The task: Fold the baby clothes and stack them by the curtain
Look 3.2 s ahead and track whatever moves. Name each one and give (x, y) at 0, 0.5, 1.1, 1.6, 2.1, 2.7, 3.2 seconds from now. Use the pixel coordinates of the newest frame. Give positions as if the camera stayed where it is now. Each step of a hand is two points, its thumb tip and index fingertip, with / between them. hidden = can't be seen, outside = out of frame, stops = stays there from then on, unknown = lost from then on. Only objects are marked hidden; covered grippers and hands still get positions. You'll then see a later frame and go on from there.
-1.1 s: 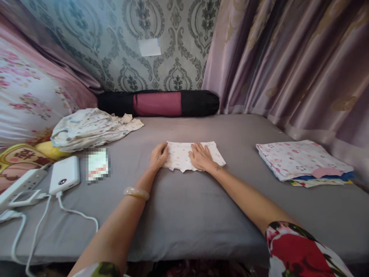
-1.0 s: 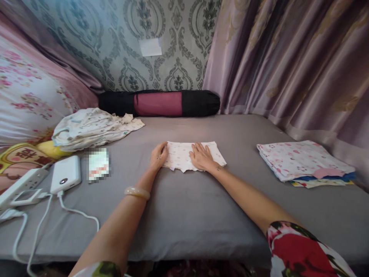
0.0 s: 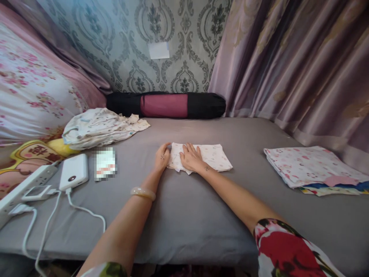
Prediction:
left hand: (167, 149)/(172, 144) (167, 148)/(171, 143) (167, 145)/(171, 144) (177, 153)/(179, 149) (180, 152)/(181, 151) (190, 154)/(190, 149) (172, 150)/(168, 154)
right hand: (181, 153)/(184, 145) (176, 152)/(179, 146) (169, 153)/(171, 146) (181, 157)/(181, 149) (194, 156)/(194, 148) (201, 153)/(199, 147) (225, 151)/(225, 156)

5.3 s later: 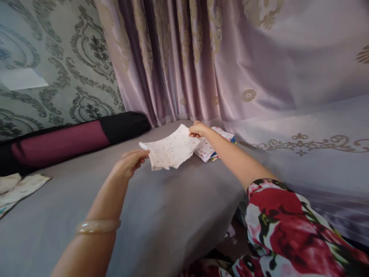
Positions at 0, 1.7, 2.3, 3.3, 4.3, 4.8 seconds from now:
folded white baby garment with faint print: (171, 149) (208, 140) (204, 140) stops
left hand: (152, 152)/(148, 154) (199, 145)/(197, 146) (209, 149)/(201, 143) (100, 180)/(96, 180) outside outside
right hand: (187, 132)/(188, 134) (222, 127)/(221, 126) (213, 131)/(214, 130) unknown

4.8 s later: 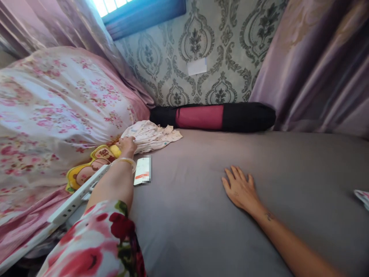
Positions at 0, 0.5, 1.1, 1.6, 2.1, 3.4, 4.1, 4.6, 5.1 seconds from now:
white long-sleeved printed baby shirt: (147, 135) (152, 135) (191, 139) (228, 151) (238, 160) (254, 175) (251, 171) (246, 161) (256, 138)
left hand: (134, 144)/(135, 140) (148, 127)/(150, 127) (191, 108)/(187, 116) (238, 114)/(238, 121) unknown
right hand: (224, 179)/(226, 170) (225, 179)/(226, 169) (226, 179)/(226, 171) (230, 168)/(234, 163) (279, 147)/(276, 149) (267, 157)/(257, 160) (264, 156)/(257, 153) (277, 145)/(267, 144) (313, 106)/(295, 110)

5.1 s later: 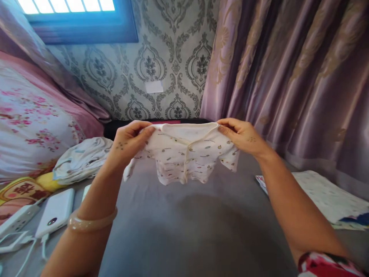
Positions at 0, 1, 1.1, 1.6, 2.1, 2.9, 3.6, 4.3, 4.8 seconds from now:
white long-sleeved printed baby shirt: (186, 154) (181, 173) (183, 188) (186, 197) (186, 194) (186, 177) (183, 175) stops
left hand: (157, 132)/(157, 132) (143, 136)/(146, 134) (150, 142)/(152, 143) (169, 166)/(171, 166) (174, 159)/(174, 161) (177, 152)/(176, 152) (205, 162)/(203, 157) stops
right hand: (216, 131)/(212, 131) (213, 135)/(208, 135) (208, 142)/(205, 143) (201, 166)/(201, 167) (197, 162)/(197, 163) (196, 149)/(198, 154) (210, 152)/(214, 163) (227, 162)/(230, 164) (234, 162)/(235, 163)

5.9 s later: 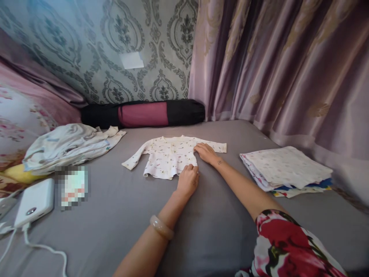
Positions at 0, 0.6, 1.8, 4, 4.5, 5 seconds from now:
left hand: (197, 174)/(198, 173) (201, 170)/(202, 174) (143, 168)/(146, 165) (126, 145)/(123, 145) (122, 147)/(120, 142) (146, 160)/(144, 164)

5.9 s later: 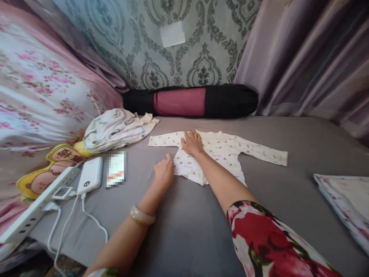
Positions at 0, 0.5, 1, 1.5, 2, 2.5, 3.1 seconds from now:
left hand: (170, 162)/(169, 160) (174, 162)/(171, 163) (178, 166)/(177, 159) (199, 181)/(200, 180) (198, 174)/(199, 178) (198, 173)/(201, 166) (203, 178)/(202, 166)
right hand: (182, 139)/(186, 132) (226, 147)/(225, 141) (228, 171)/(224, 166) (210, 174)/(209, 180) (213, 170)/(217, 178) (209, 173)/(206, 169) (221, 164)/(215, 158)

